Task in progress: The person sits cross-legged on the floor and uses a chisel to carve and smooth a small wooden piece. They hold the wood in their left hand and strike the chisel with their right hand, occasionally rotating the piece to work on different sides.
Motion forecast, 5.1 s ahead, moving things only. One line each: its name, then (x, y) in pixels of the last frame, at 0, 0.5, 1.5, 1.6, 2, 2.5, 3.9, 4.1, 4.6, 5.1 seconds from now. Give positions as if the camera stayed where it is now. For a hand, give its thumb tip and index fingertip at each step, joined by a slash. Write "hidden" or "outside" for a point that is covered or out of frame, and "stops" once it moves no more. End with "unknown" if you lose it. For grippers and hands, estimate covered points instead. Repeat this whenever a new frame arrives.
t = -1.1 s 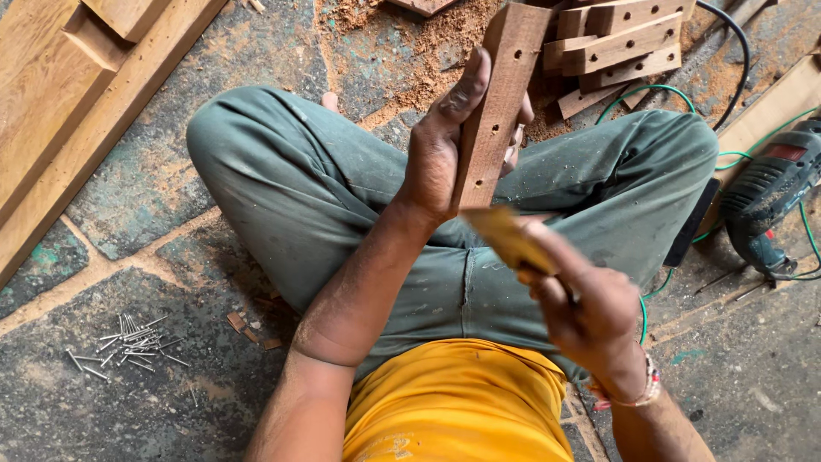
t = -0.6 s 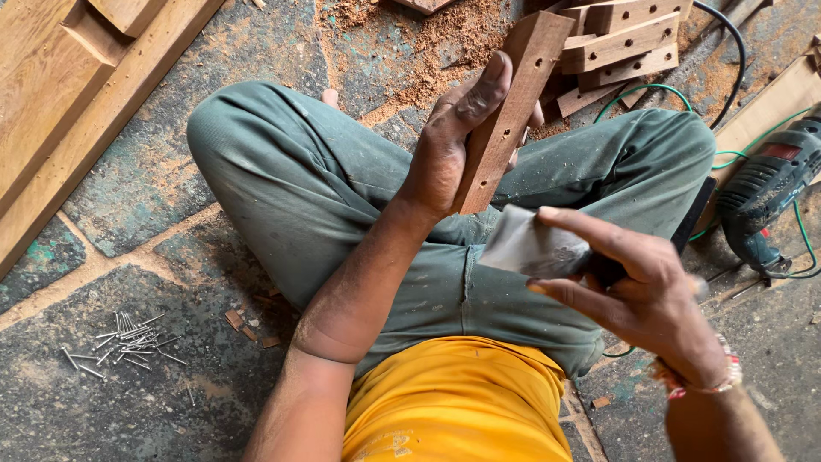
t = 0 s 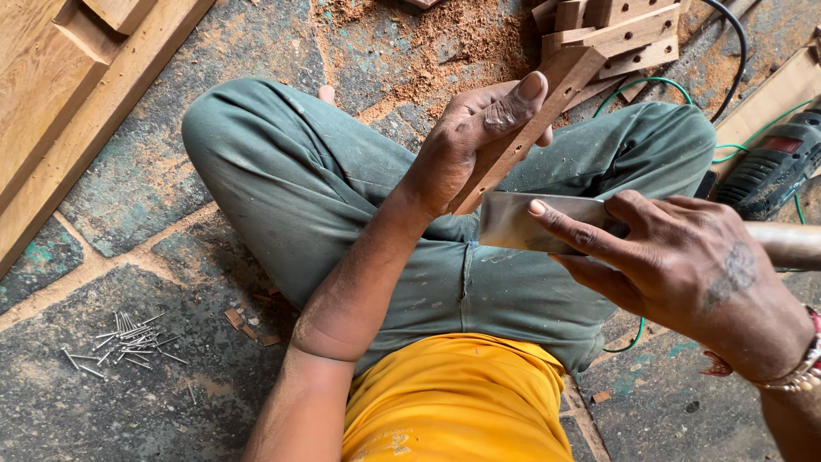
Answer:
small wooden piece with three drilled holes: (523, 132) (525, 133) (450, 105) (448, 106) (499, 102) (488, 102) (502, 114) (506, 123) (510, 127) (513, 134)
wide chisel with wooden handle: (631, 234) (631, 228) (529, 270) (528, 270) (545, 274) (597, 231) (558, 260) (576, 249) (691, 200) (689, 183)
left hand: (514, 90)/(542, 136) (522, 96)/(546, 137) (411, 128)/(466, 94) (412, 135)/(467, 97) (478, 128)/(501, 98) (456, 52)/(519, 96) (484, 89)/(525, 101) (498, 90)/(521, 129) (510, 82)/(540, 126) (523, 96)/(542, 137)
right hand: (570, 267)/(529, 205) (578, 269)/(529, 209) (559, 225)/(506, 234) (557, 224)/(504, 233) (564, 220)/(518, 229) (588, 228)/(574, 177) (592, 202)/(543, 210) (582, 214)/(554, 184) (628, 225)/(567, 187) (647, 209)/(579, 176)

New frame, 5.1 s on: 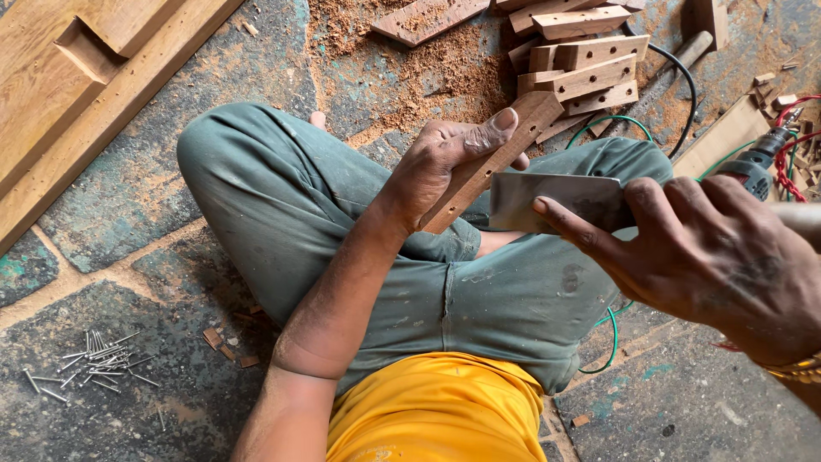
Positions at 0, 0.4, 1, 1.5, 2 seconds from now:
small wooden piece with three drilled holes: (491, 162) (493, 165) (497, 150) (470, 120) (616, 16)
wide chisel with wooden handle: (648, 209) (645, 209) (550, 269) (575, 277) (656, 336)
left hand: (500, 128)/(517, 165) (504, 128)/(518, 172) (475, 128)/(516, 144) (465, 84)/(484, 100) (639, 45)/outside
right hand: (613, 232)/(552, 201) (612, 230)/(552, 206) (578, 234)/(531, 225) (624, 246)/(583, 244) (723, 331)/(677, 316)

